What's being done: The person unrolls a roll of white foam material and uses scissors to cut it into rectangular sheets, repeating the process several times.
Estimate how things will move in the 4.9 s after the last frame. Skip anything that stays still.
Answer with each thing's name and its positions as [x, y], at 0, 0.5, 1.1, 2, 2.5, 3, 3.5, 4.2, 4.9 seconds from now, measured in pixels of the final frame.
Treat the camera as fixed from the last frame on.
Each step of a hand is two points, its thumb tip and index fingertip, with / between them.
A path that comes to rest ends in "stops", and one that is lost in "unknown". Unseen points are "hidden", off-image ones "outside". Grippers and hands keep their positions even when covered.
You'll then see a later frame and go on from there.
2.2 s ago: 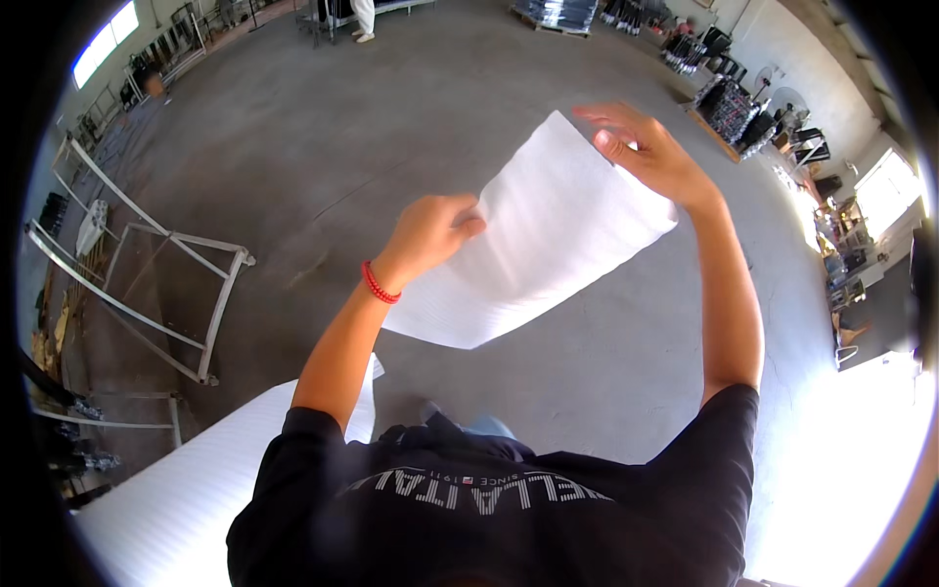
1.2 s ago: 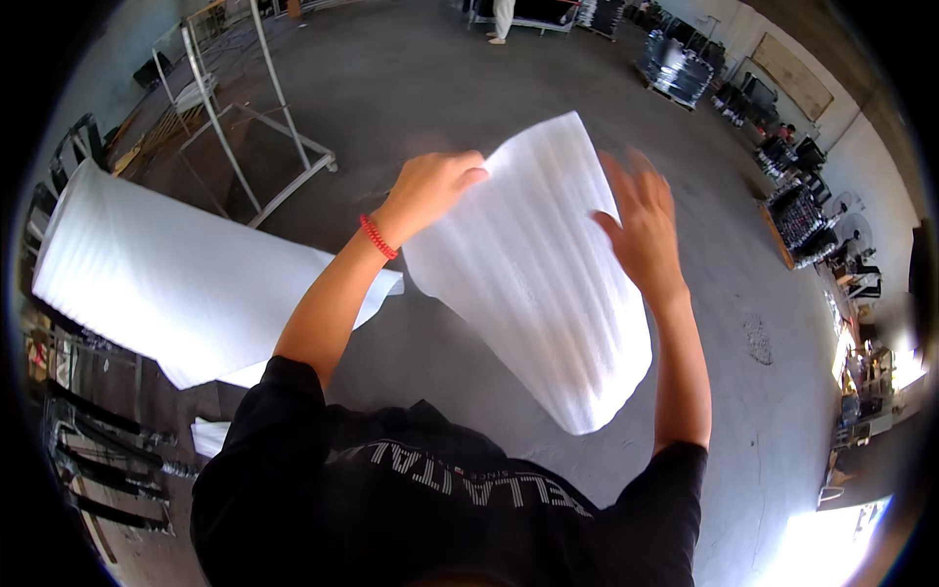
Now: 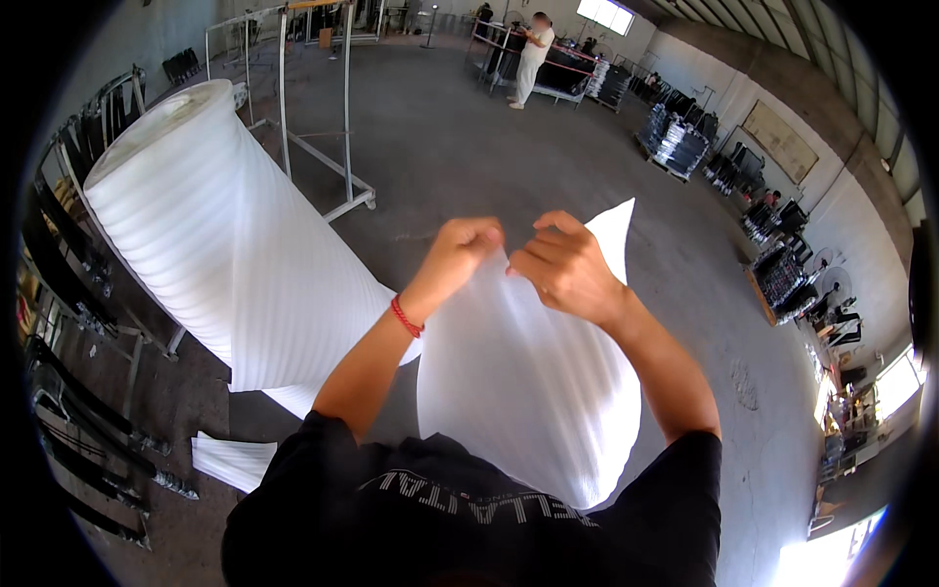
white foam sheet: [528, 367] [402, 308] [438, 351] [412, 353] [414, 362] [405, 365] [345, 331] [429, 378] [420, 373]
stack of white foam strips: hidden [621, 519] [627, 383] [505, 340] [506, 335] [486, 353] [533, 446] [467, 371] [513, 315]
left hand: [504, 229]/[489, 252] [310, 152]/[307, 161] [407, 191]/[399, 201] [446, 258]/[442, 254] [433, 281]/[448, 270] [430, 260]/[427, 275] [279, 176]/[281, 181] [462, 301]/[457, 299] [433, 308]/[432, 305]
right hand: [530, 267]/[527, 271] [603, 503]/[599, 499] [511, 471]/[482, 448] [453, 267]/[457, 262] [429, 290]/[442, 257] [449, 275]/[448, 276] [554, 498]/[554, 489] [475, 331]/[478, 327] [446, 321]/[454, 318]

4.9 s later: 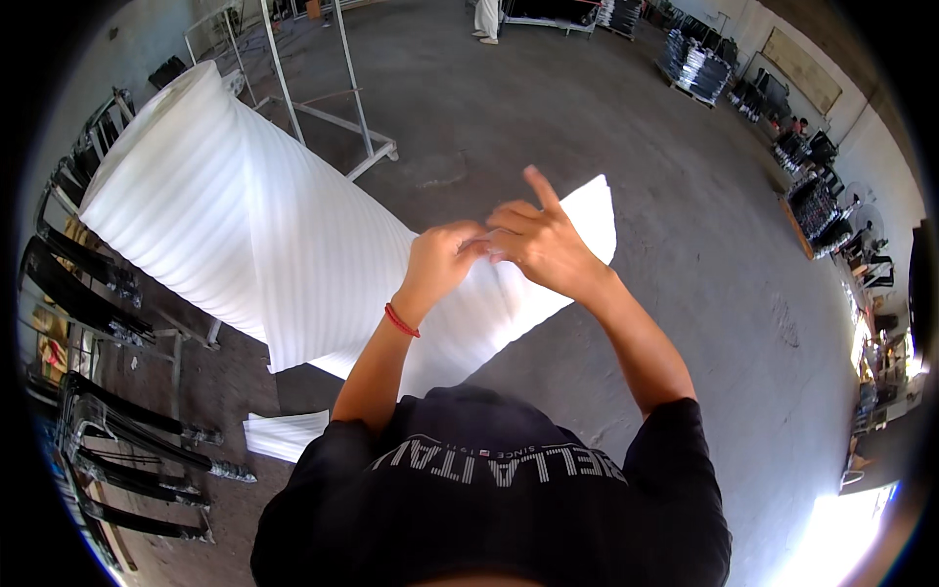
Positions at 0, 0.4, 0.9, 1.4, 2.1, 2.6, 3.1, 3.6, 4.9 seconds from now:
white foam sheet: [477, 316] [478, 320] [385, 281] [437, 298] [464, 315] [466, 319] [396, 291] [451, 305] [414, 302]
stack of white foam strips: [575, 242] [556, 274] [556, 349] [557, 334] [554, 323] [550, 298] [563, 340] [546, 340] [539, 275]
left hand: [484, 242]/[483, 239] [469, 249]/[472, 252] [296, 137]/[302, 142] [482, 191]/[479, 190] [470, 252]/[463, 251] [488, 245]/[487, 248] [313, 157]/[319, 160] [505, 215]/[503, 213] [412, 194]/[414, 201]
right hand: [501, 255]/[510, 250] [489, 252]/[500, 251] [589, 412]/[591, 406] [563, 288]/[557, 282] [562, 243]/[558, 244] [516, 250]/[510, 247] [600, 414]/[597, 407] [542, 284]/[539, 270] [509, 320]/[499, 317]

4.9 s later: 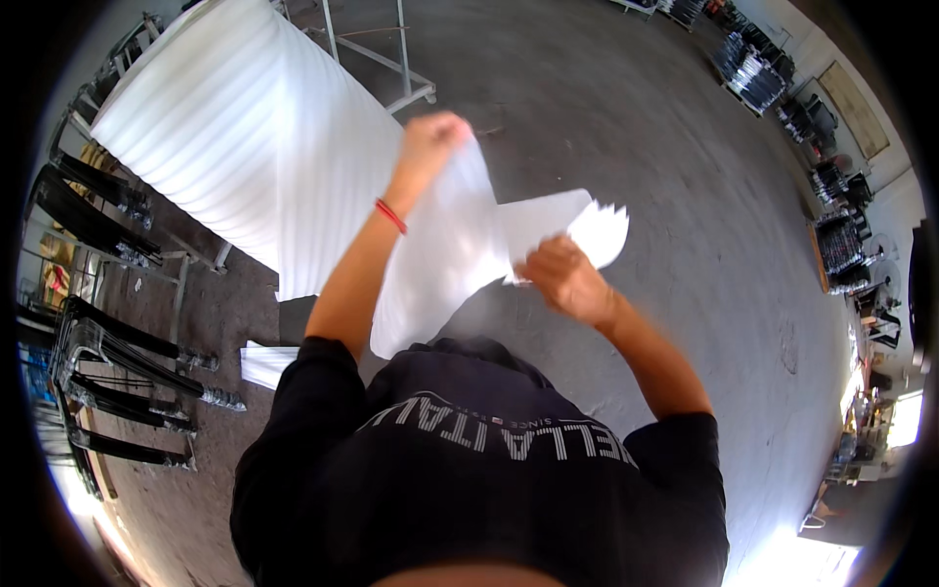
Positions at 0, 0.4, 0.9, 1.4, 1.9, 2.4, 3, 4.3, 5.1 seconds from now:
white foam sheet: [445, 242] [407, 201] [488, 259] [474, 255] [466, 255] [446, 222] [469, 245] [464, 246] [446, 221]
stack of white foam strips: [580, 238] [635, 409] [567, 275] [586, 233] [571, 229] [564, 240] [618, 325] [576, 263] [575, 258]
left hand: [461, 130]/[461, 137] [348, 60]/[350, 61] [587, 161]/[580, 162] [534, 167]/[536, 165] [522, 170]/[517, 175] [455, 70]/[462, 74] [559, 141]/[556, 140] [558, 181]/[551, 184] [475, 84]/[477, 86]
right hand: [540, 278]/[531, 273] [624, 381]/[628, 374] [572, 210]/[567, 195] [568, 191]/[559, 185] [554, 180]/[544, 173] [543, 295]/[526, 288] [627, 278]/[621, 271] [587, 199]/[581, 189] [541, 315]/[527, 303]

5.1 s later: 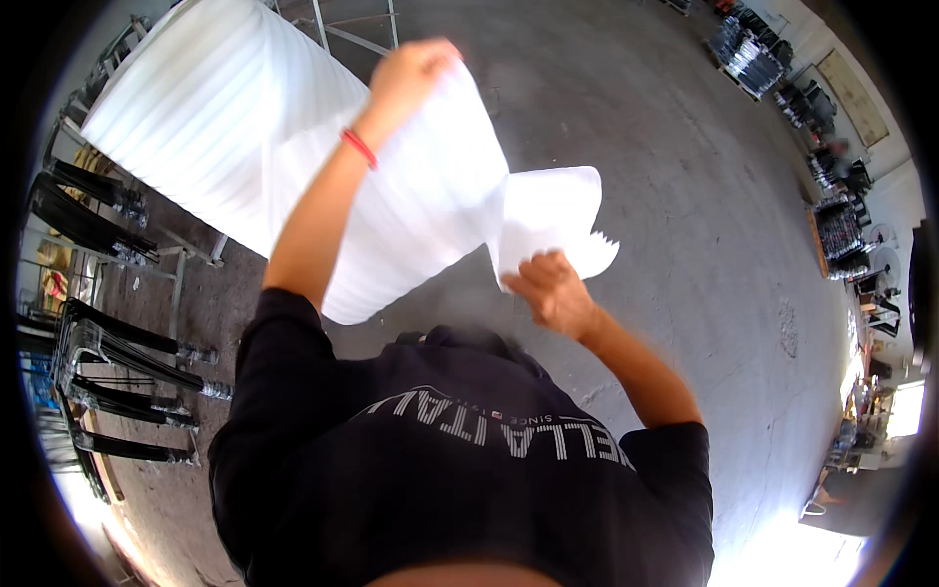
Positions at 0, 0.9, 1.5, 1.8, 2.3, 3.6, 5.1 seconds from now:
white foam sheet: [425, 198] [471, 194] [423, 210] [437, 209] [369, 172] [437, 209] hidden
stack of white foam strips: [560, 232] [561, 229] [557, 216] [542, 218] [620, 369] [539, 228] [447, 355]
left hand: [451, 60]/[454, 62] [511, 155]/[495, 146] [519, 162]/[508, 163] [495, 133]/[492, 141] [369, 37]/[377, 38] [496, 148]/[495, 151] [412, 355]/[440, 362]
right hand: [528, 291]/[513, 280] [589, 187]/[588, 168] [553, 168]/[551, 157] [548, 200]/[531, 189] [612, 347]/[613, 341] [519, 168]/[522, 157] [453, 384]/[454, 365]

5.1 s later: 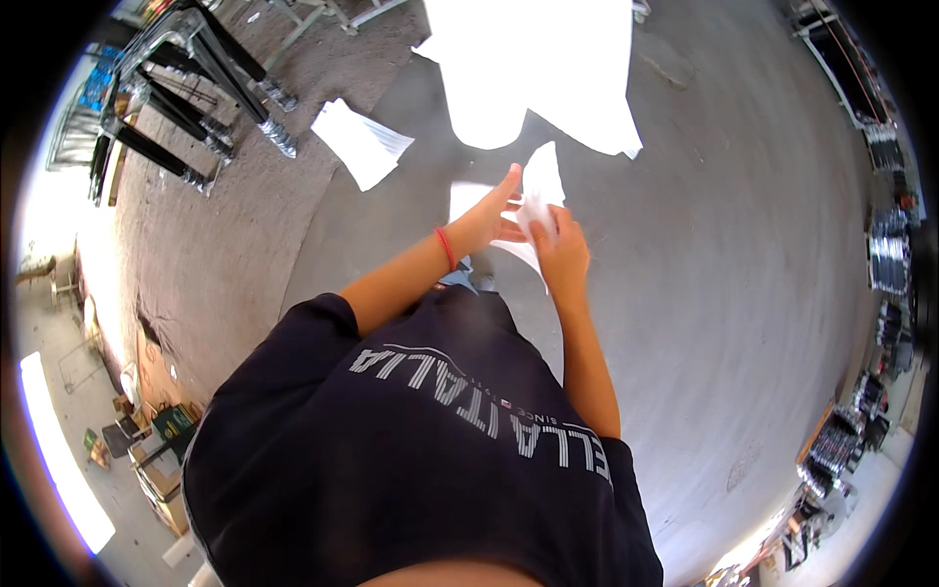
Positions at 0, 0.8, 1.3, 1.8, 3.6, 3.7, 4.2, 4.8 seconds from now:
stack of white foam strips: [525, 213] [365, 154] [333, 114] [351, 138] stops
left hand: [520, 172]/[530, 203] [337, 139]/[346, 141] [311, 112]/[312, 110] [342, 162]/[348, 162] [73, 206]/[58, 206] [141, 199]/[137, 190] [173, 296]/[174, 290] [170, 405]/[173, 399]
right hand: [538, 223]/[550, 208] [430, 158]/[433, 161] [386, 132]/[389, 134] [408, 175]/[413, 178] unknown

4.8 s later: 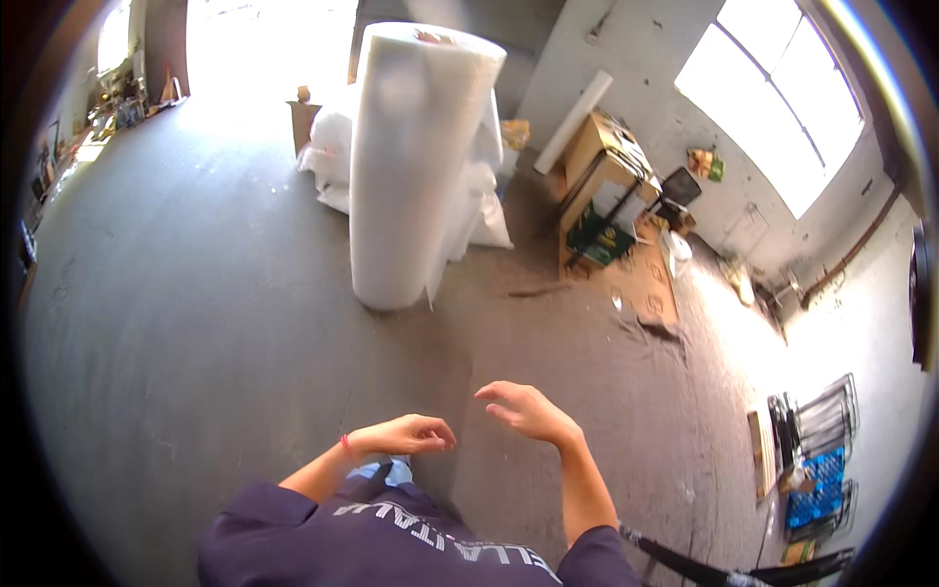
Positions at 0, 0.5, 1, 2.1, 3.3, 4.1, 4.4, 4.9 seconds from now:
scissors with red and yellow handles: [433, 37] [433, 37] [426, 41] [169, 479] hidden hidden hidden hidden
left hand: [442, 441]/[449, 443] [370, 346]/[444, 379] [430, 184]/[444, 183] outside unknown
right hand: [491, 405]/[483, 391] [465, 87]/[458, 84] [417, 43]/[414, 38] [170, 487]/[165, 494] unknown

